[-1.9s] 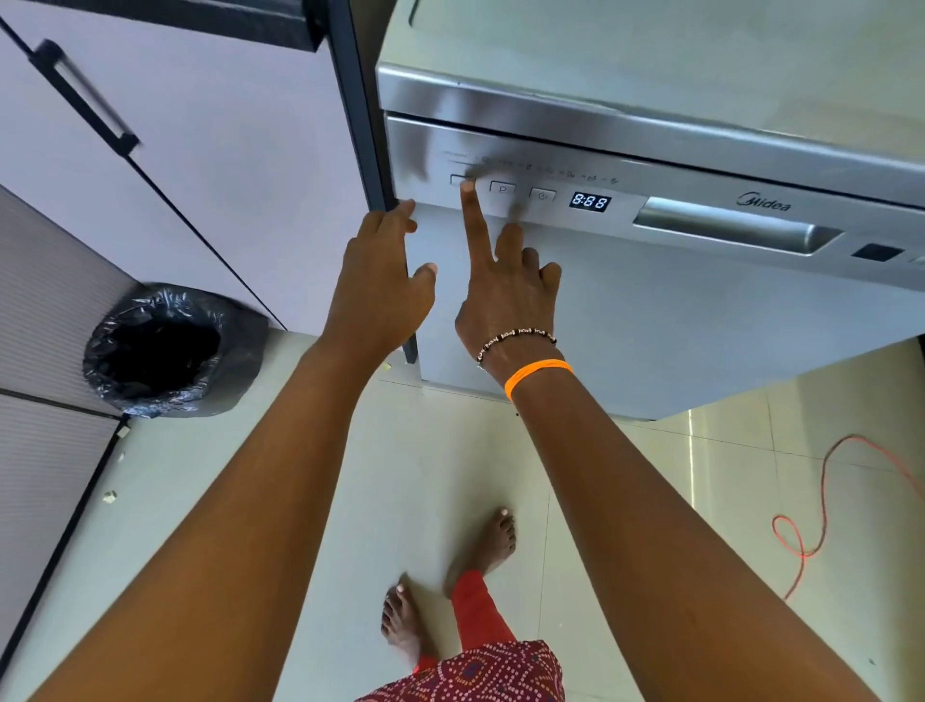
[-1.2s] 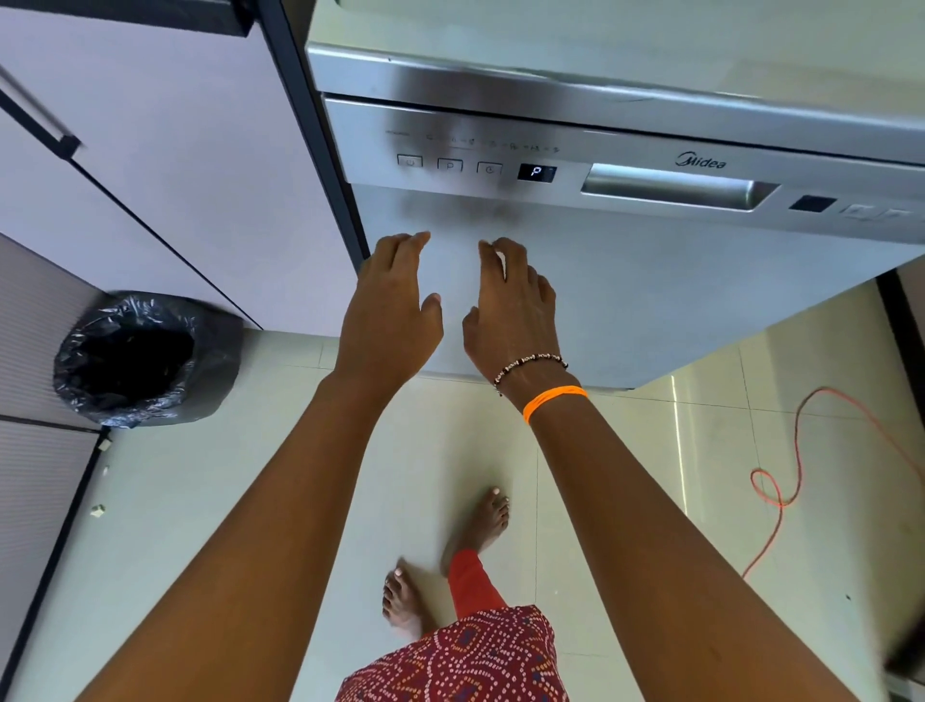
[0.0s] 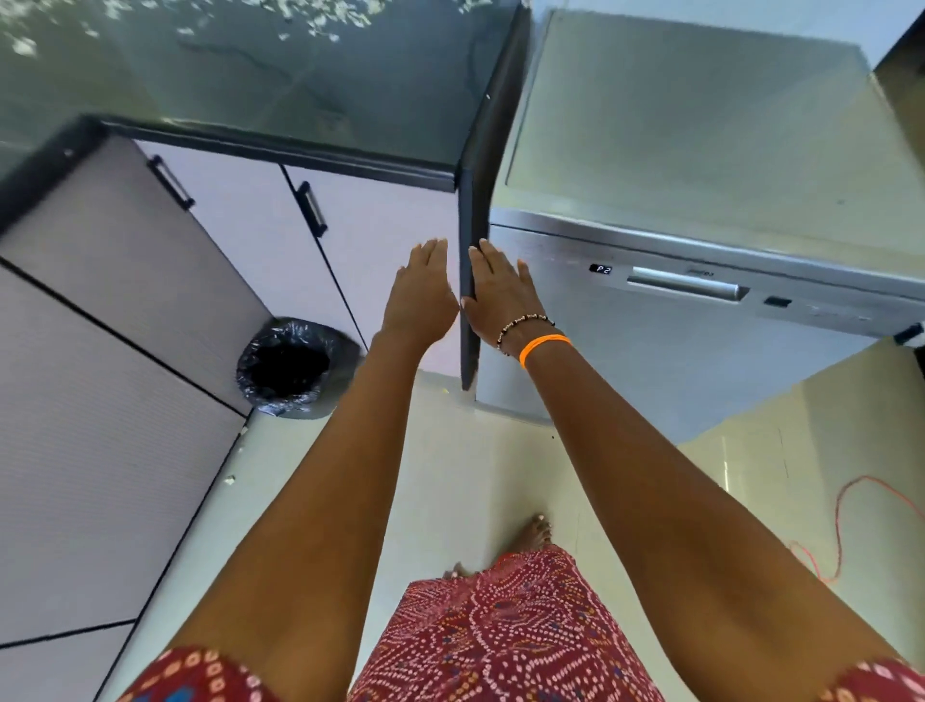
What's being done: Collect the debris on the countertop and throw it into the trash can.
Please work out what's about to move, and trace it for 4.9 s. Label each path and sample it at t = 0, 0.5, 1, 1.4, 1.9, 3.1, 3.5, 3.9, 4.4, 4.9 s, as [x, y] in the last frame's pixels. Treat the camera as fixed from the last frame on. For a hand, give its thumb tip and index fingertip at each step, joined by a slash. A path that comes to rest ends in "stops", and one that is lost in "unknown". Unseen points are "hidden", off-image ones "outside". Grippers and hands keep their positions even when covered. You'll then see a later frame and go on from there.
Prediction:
bunch of garlic peels: [321, 13] [321, 13] [321, 13] [321, 13] [321, 13] [318, 10] [325, 26] [329, 22] [309, 30] [292, 11]
left hand: [443, 282]/[436, 233] [350, 167]/[337, 117] [346, 66]/[334, 29] [343, 49]/[323, 12] [387, 30]/[377, 7] [313, 1]/outside [273, 3]/outside outside outside outside
right hand: [467, 291]/[476, 238] [385, 156]/[393, 90] [408, 105]/[410, 54] [414, 52]/[440, 18] [440, 7]/outside outside outside outside outside/[254, 0] outside

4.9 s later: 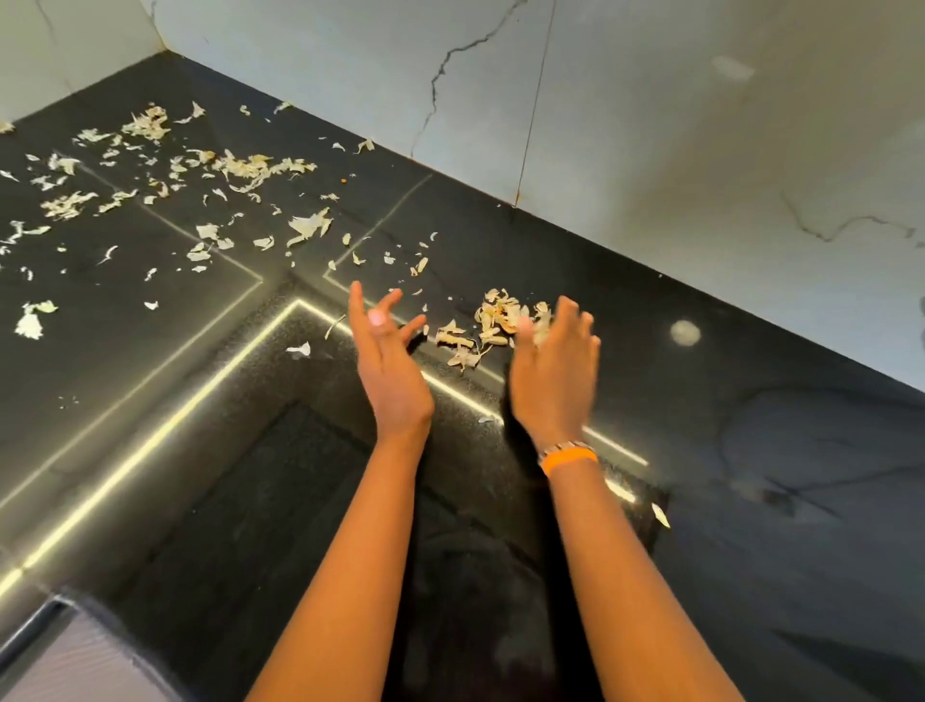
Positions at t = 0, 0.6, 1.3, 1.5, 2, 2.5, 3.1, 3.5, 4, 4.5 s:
bunch of garlic peels: [491, 327] [445, 335] [433, 334] [436, 339] [416, 345] [334, 261] [239, 232] [239, 232] [225, 286] [237, 333]
left hand: [378, 306]/[360, 276] [397, 331]/[377, 279] [373, 318]/[379, 294] [356, 311]/[364, 290] [342, 306]/[361, 288] [195, 295]/[215, 278] [180, 220]/[162, 194] [174, 218]/[157, 188] [149, 210]/[183, 202] [168, 277]/[210, 264]
right hand: [525, 316]/[562, 299] [426, 277]/[400, 282] [434, 357]/[475, 318] [506, 297]/[547, 277] [394, 407]/[473, 322] [299, 272]/[372, 211] [272, 164]/[302, 146] [255, 127]/[260, 112] [169, 232]/[165, 254] [178, 277]/[204, 275]

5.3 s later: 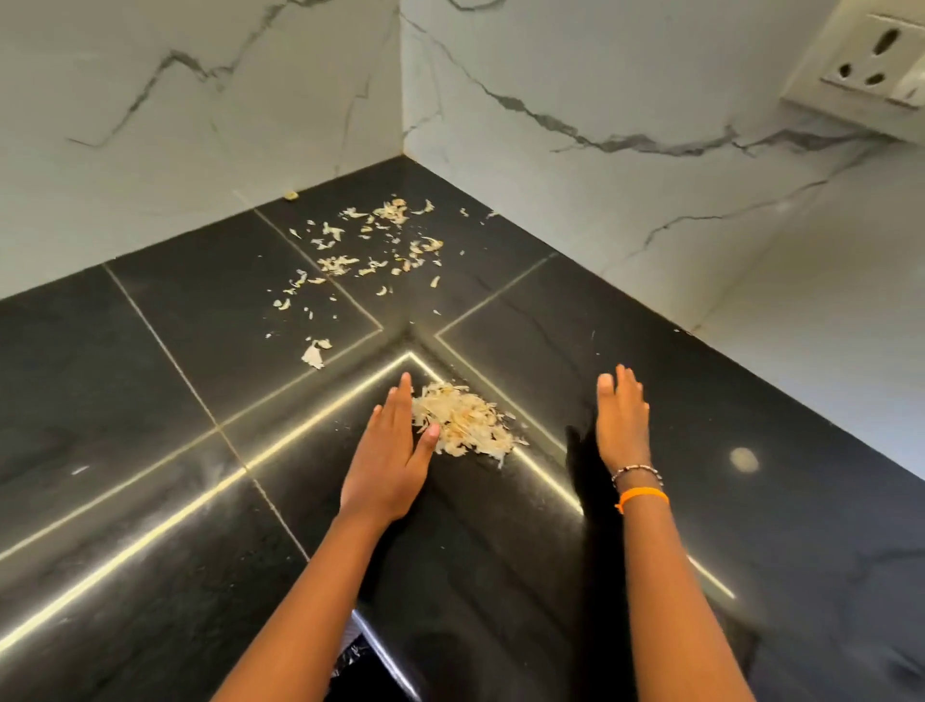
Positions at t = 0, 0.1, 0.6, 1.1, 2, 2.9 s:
bunch of garlic peels: [462, 420] [462, 420] [462, 420] [462, 420] [462, 420] [438, 426]
left hand: [439, 420]/[406, 371] [448, 426]/[407, 372] [470, 445]/[446, 379] [485, 431]/[451, 363] [485, 429]/[449, 362] [401, 380]/[388, 362]
right hand: [603, 374]/[607, 367] [560, 388]/[574, 383] [587, 334]/[604, 331] [616, 333]/[642, 322] [541, 310]/[555, 288] [407, 460]/[469, 371]

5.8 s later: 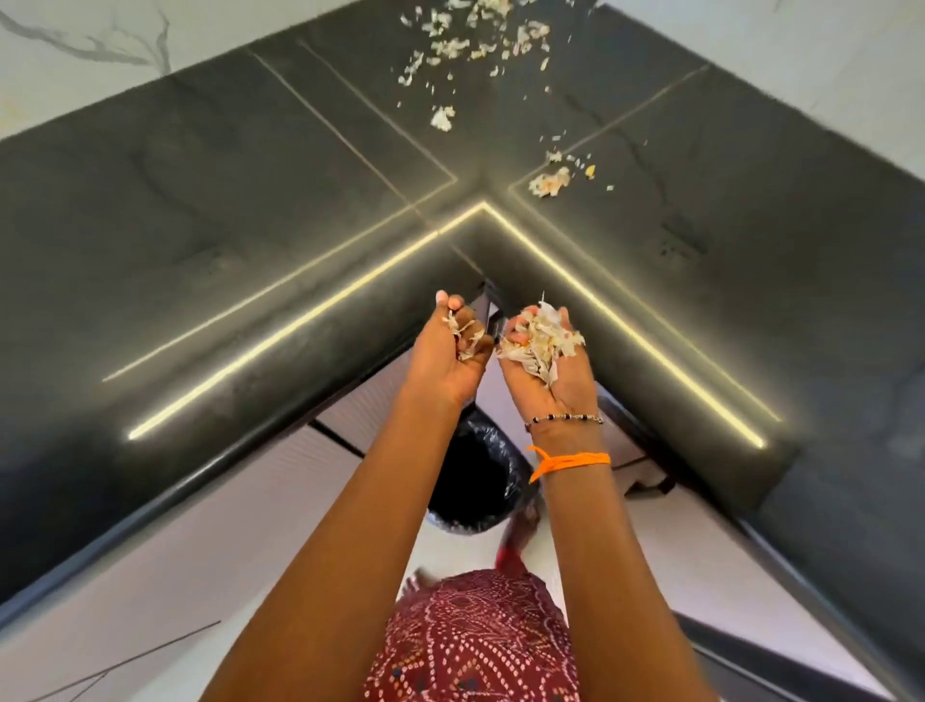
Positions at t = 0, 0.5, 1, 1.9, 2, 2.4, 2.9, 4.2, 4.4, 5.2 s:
bunch of garlic peels: [538, 340] [498, 437] [481, 480] hidden hidden hidden hidden hidden hidden hidden

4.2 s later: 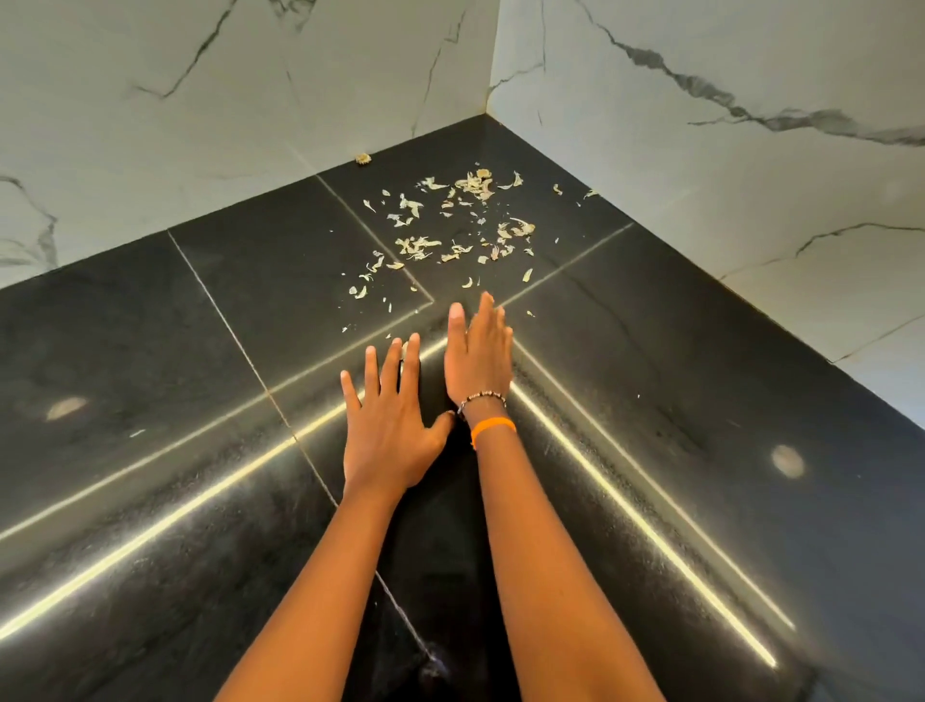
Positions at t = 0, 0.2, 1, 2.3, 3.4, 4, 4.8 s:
bunch of garlic peels: [455, 224] [455, 224] [455, 224] [477, 232] [456, 197] [481, 202] [489, 231]
left hand: [448, 408]/[409, 334] [441, 410]/[410, 334] [317, 329]/[338, 324] [299, 283]/[313, 281] [372, 249]/[365, 264] [393, 247]/[380, 217] [428, 235]/[421, 232]
right hand: [457, 307]/[487, 293] [551, 315]/[566, 305] [388, 420]/[372, 374] [412, 289]/[433, 251] [344, 182]/[349, 153] [427, 244]/[479, 217] [558, 179]/[575, 173]

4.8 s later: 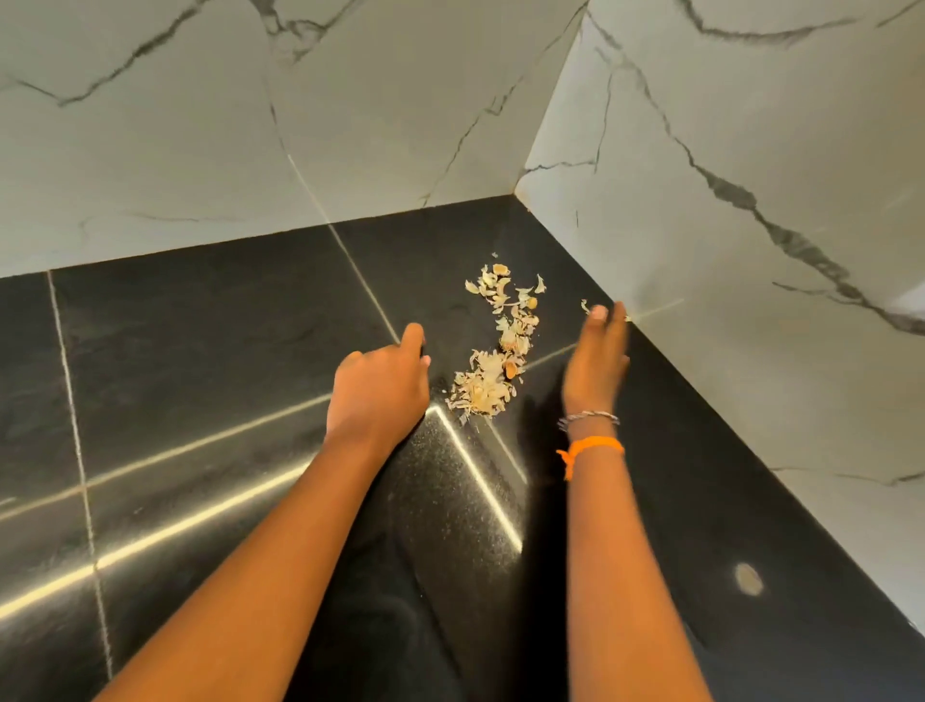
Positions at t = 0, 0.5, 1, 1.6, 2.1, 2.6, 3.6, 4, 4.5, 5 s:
bunch of garlic peels: [496, 355] [496, 355] [496, 355] [494, 346] [480, 378] [479, 435] outside outside outside [336, 694]
left hand: [418, 348]/[409, 340] [426, 347]/[418, 342] [429, 345]/[419, 340] [437, 333]/[420, 338] [426, 315]/[410, 348] [418, 310]/[405, 355] [376, 620]/[427, 571] [309, 610]/[339, 515] [321, 626]/[349, 531] [292, 618]/[342, 541]
right hand: [597, 312]/[616, 303] [543, 314]/[564, 283] [559, 293]/[573, 268] [514, 266]/[499, 248] [449, 311]/[413, 301] [540, 333]/[546, 307] outside/[359, 592] [445, 434]/[476, 378] outside/[389, 581] [350, 679]/[425, 552]

